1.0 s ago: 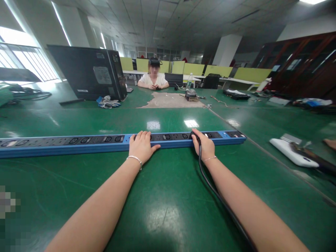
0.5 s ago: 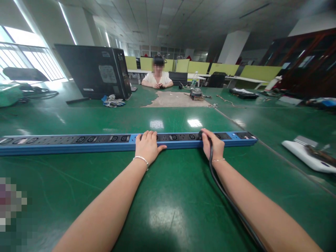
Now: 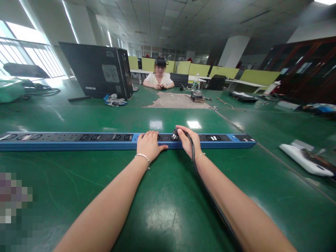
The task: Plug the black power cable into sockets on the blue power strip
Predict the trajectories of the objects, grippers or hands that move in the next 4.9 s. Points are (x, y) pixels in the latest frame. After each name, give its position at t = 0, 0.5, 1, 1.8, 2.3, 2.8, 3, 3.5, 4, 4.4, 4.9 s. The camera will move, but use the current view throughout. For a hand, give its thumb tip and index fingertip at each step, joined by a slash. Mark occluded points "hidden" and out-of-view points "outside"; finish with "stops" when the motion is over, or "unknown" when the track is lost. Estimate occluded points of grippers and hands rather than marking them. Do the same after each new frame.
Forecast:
black power cable with plug: (204, 185) (184, 184) (170, 190) (168, 185) (167, 185) (167, 181) (165, 180) (130, 187) (134, 192) stops
left hand: (167, 146)/(160, 133) (164, 144)/(160, 134) (162, 142)/(159, 134) (166, 138)/(171, 134) (167, 138)/(171, 135) (168, 131)/(169, 125) (160, 125)/(159, 118) (136, 136)/(137, 128) (141, 141)/(142, 133) stops
right hand: (179, 130)/(175, 128) (165, 131)/(162, 128) (165, 137)/(163, 131) (175, 147)/(170, 136) (175, 147)/(173, 135) stops

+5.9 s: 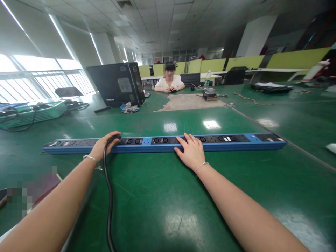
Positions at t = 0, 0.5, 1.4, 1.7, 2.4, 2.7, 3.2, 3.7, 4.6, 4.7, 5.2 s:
black power cable with plug: (110, 190) (112, 188) (109, 189) (109, 189) (111, 191) (113, 191) (115, 196) (108, 188) (135, 192) (135, 192) (137, 196)
left hand: (119, 140)/(121, 135) (120, 140)/(121, 133) (119, 142)/(121, 137) (120, 141)/(123, 137) (122, 143)/(122, 136) (122, 144)/(123, 136) (121, 144)/(122, 137) (112, 133)/(111, 127) (148, 143)/(151, 137) stops

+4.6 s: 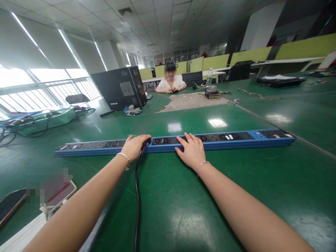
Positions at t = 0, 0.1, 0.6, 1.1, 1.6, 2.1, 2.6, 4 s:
black power cable with plug: (138, 192) (137, 192) (140, 196) (142, 200) (140, 195) (140, 191) (150, 189) (164, 184)
left hand: (149, 144)/(152, 138) (150, 145)/(152, 138) (150, 144)/(151, 138) (150, 143)/(151, 138) (148, 143)/(150, 137) (147, 142)/(149, 136) (165, 139)/(166, 132) (177, 143)/(177, 133)

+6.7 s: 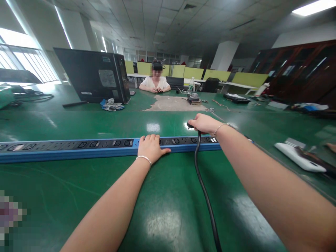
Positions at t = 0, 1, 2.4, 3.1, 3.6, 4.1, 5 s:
black power cable with plug: (203, 185) (232, 196) (267, 200) (264, 199) (262, 201) (265, 202) (251, 191)
right hand: (189, 122)/(193, 126) (202, 136)/(205, 137) (229, 133)/(230, 137) (225, 135)/(226, 137) stops

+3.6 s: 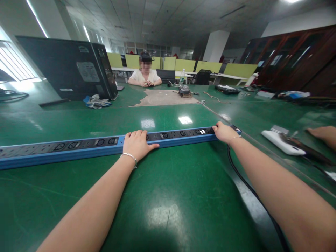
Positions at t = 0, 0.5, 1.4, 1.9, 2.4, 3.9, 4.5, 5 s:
black power cable with plug: (248, 186) (250, 187) (237, 179) (252, 169) (249, 174) (242, 176) (237, 178) (237, 180)
right hand: (214, 127)/(215, 129) (213, 127)/(215, 129) (214, 127)/(216, 129) (239, 109)/(240, 111) (222, 125)/(224, 127) (227, 119)/(225, 122) (216, 124)/(217, 128) (213, 126)/(215, 130)

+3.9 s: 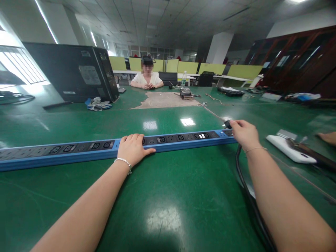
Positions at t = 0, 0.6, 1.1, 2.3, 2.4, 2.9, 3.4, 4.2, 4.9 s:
black power cable with plug: (245, 185) (239, 187) (239, 189) (238, 189) (239, 189) (237, 190) (222, 192) (221, 194) (215, 195)
right hand: (228, 123)/(227, 126) (217, 128)/(218, 132) (213, 131)/(216, 134) (215, 131)/(216, 133) (216, 131)/(217, 132) (221, 128)/(223, 127) (197, 130)/(196, 132) (189, 134)/(192, 134) (190, 134)/(193, 134)

